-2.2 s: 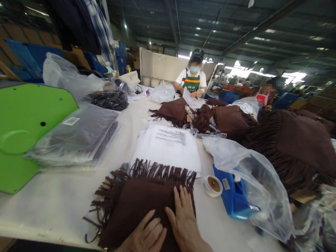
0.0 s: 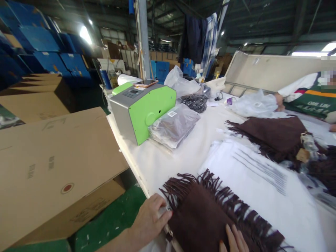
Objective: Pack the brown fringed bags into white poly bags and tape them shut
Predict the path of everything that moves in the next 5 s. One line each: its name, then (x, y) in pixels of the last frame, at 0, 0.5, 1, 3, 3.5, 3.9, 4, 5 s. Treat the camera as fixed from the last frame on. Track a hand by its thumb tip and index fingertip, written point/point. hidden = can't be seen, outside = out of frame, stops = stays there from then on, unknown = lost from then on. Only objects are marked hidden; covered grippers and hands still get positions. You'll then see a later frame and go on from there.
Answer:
brown fringed bag: (207, 220) (209, 223) (210, 224) (210, 222) (212, 221) (211, 220) (212, 221) (228, 238)
left hand: (169, 210)/(166, 212) (165, 201)/(165, 204) (172, 212)/(168, 215) (170, 211)/(169, 208) (198, 197)/(207, 212) (189, 172)/(206, 181) (196, 174)/(210, 181) (208, 183)/(203, 191)

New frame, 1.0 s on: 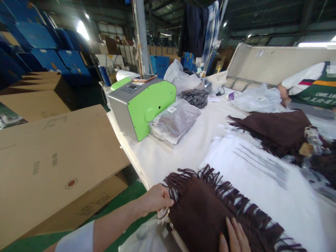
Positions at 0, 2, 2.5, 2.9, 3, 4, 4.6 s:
brown fringed bag: (209, 217) (209, 216) (211, 214) (210, 214) (211, 214) (227, 231) (238, 213)
left hand: (172, 206)/(168, 209) (170, 205)/(169, 202) (197, 191)/(206, 206) (188, 167)/(205, 176) (195, 169)/(209, 176) (207, 178)/(202, 186) (224, 183)/(226, 197)

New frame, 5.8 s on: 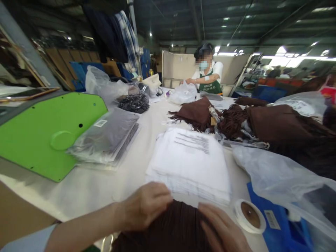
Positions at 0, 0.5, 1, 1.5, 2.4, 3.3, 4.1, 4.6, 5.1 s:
brown fringed bag: (171, 230) (173, 219) stops
white poly bag with printed text: (189, 160) (186, 161) (188, 159) (188, 159) (185, 162) (185, 166) (185, 181) (184, 176) (183, 172)
left hand: (165, 205)/(174, 200) (172, 164)/(171, 164) (184, 177)/(182, 165) (173, 158)/(177, 161) (148, 163)/(148, 161) (143, 183)/(146, 182) (138, 200)/(140, 203) unknown
right hand: (202, 211)/(196, 195) (195, 169)/(193, 173) (191, 166)/(195, 169) (210, 170)/(203, 165) (220, 193)/(223, 192) (222, 211)/(219, 219) unknown

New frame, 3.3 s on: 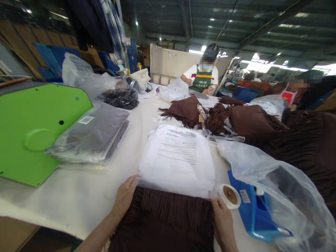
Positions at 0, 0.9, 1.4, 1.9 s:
white poly bag with printed text: (177, 160) (177, 173) (176, 169) (175, 166)
left hand: (137, 178)/(140, 177) (134, 195)/(135, 197) unknown

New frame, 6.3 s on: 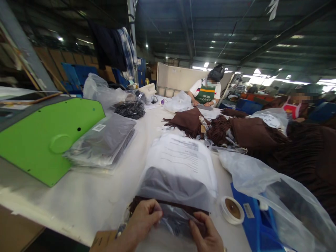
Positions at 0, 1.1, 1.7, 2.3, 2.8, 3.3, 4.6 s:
brown fringed bag: (172, 200) (169, 208) (173, 209) (174, 210) (173, 204) (174, 202) (173, 207)
left hand: (161, 215)/(161, 220) (176, 215)/(176, 195) outside/(115, 233) (147, 246)/(152, 236) (110, 249)/(111, 240) (148, 236)/(147, 227) (163, 213)/(160, 209)
right hand: (192, 218)/(192, 213) (177, 212)/(175, 200) (169, 216)/(169, 200) (157, 227)/(169, 200) (157, 227)/(169, 199) (157, 230)/(170, 199) (154, 230)/(168, 201)

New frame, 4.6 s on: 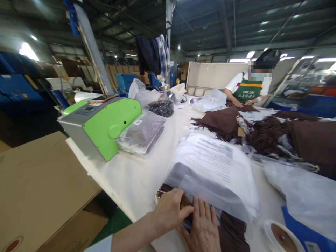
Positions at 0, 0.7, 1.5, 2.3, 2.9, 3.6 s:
brown fringed bag: (200, 206) (203, 206) (199, 203) (197, 184) (198, 176) (198, 173)
white poly bag with printed text: (213, 174) (213, 174) (207, 177) (199, 168) (207, 170) (202, 170)
left hand: (188, 208)/(185, 204) (180, 194)/(184, 195) (161, 177)/(163, 181) (157, 187)/(161, 185) (198, 210)/(207, 209) (209, 198)/(217, 190)
right hand: (178, 222)/(194, 199) (177, 220)/(194, 198) (181, 222)/(195, 197) (191, 189)/(194, 177) (206, 210)/(204, 188) (249, 209)/(239, 202)

